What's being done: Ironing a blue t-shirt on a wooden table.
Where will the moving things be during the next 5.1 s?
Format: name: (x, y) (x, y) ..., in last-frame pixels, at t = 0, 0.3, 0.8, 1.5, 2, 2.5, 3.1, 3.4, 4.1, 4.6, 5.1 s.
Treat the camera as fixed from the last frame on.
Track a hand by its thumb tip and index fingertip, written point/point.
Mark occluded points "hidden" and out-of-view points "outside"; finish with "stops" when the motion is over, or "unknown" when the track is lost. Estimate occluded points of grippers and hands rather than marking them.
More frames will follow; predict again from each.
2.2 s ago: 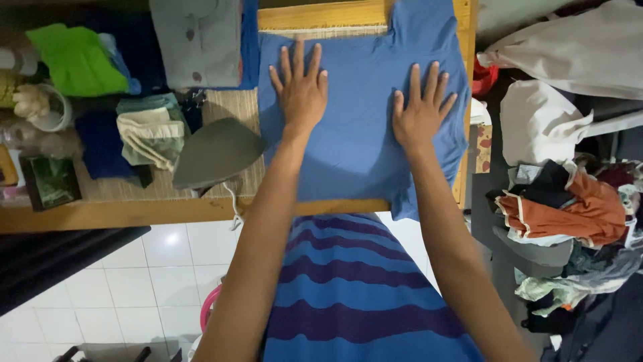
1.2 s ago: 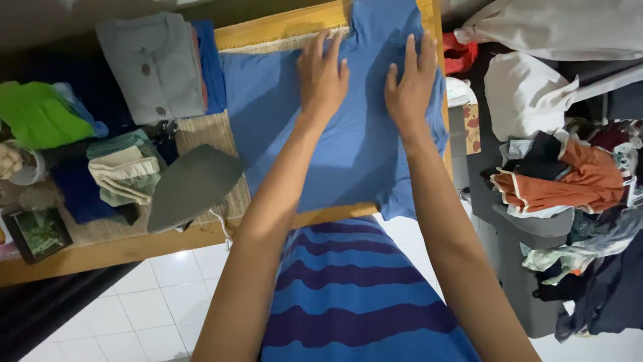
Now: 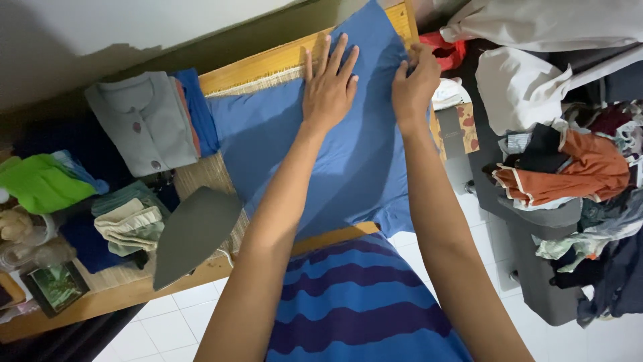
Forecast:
black clothes iron: (196, 236) (196, 236) (196, 236) (196, 236) (196, 236) (196, 236) (187, 222) (161, 291) (316, 155) (344, 94) (348, 97)
left hand: (355, 78)/(356, 49) (355, 80)/(355, 50) (353, 124)/(346, 91) (332, 202)/(319, 178) (277, 238)/(258, 223) (155, 255)/(162, 235) (161, 235)/(174, 222) (123, 286)/(158, 279) (323, 138)/(284, 122) (370, 71)/(353, 63) (371, 77)/(346, 67)
right hand: (403, 62)/(412, 43) (381, 77)/(376, 56) (367, 90)/(383, 61) (372, 176)/(381, 148) (378, 176)/(385, 155) (327, 197)/(319, 183) (323, 203)/(317, 189) (324, 199)/(319, 184) (352, 168)/(345, 157) (379, 107)/(381, 84) (377, 109)/(380, 85)

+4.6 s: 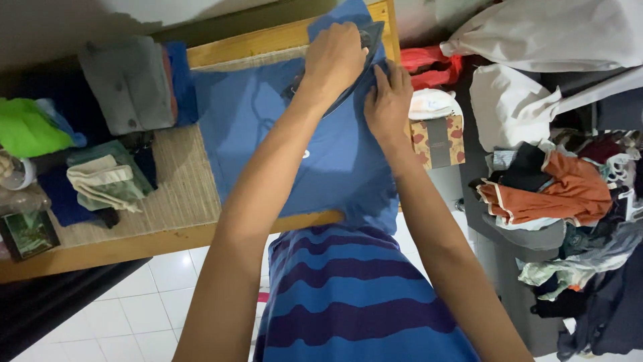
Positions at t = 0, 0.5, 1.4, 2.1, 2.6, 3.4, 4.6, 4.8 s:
black clothes iron: (340, 68) (344, 71) (332, 88) (335, 82) (334, 82) (344, 66) (331, 80) (329, 82)
left hand: (366, 49)/(351, 40) (368, 56)/(345, 46) (356, 71)/(339, 57) (364, 67)/(348, 54) (361, 62)/(343, 56) (361, 35)/(340, 33) (349, 63)/(330, 66) (346, 62)/(327, 66)

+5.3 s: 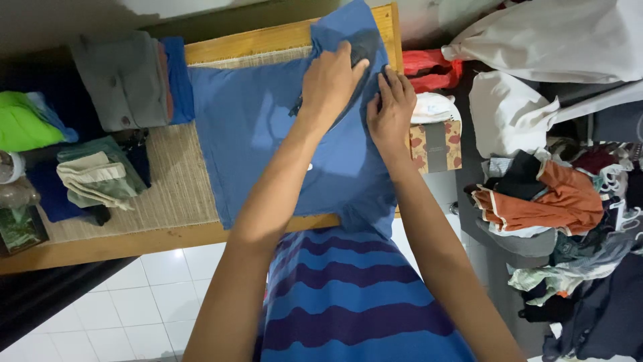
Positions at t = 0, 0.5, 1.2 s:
black clothes iron: (340, 80) (331, 80) (301, 173)
left hand: (366, 62)/(345, 55) (355, 63)/(331, 49) (319, 181)/(300, 173)
right hand: (378, 96)/(381, 74) (378, 97)/(382, 74) (408, 177)/(412, 171)

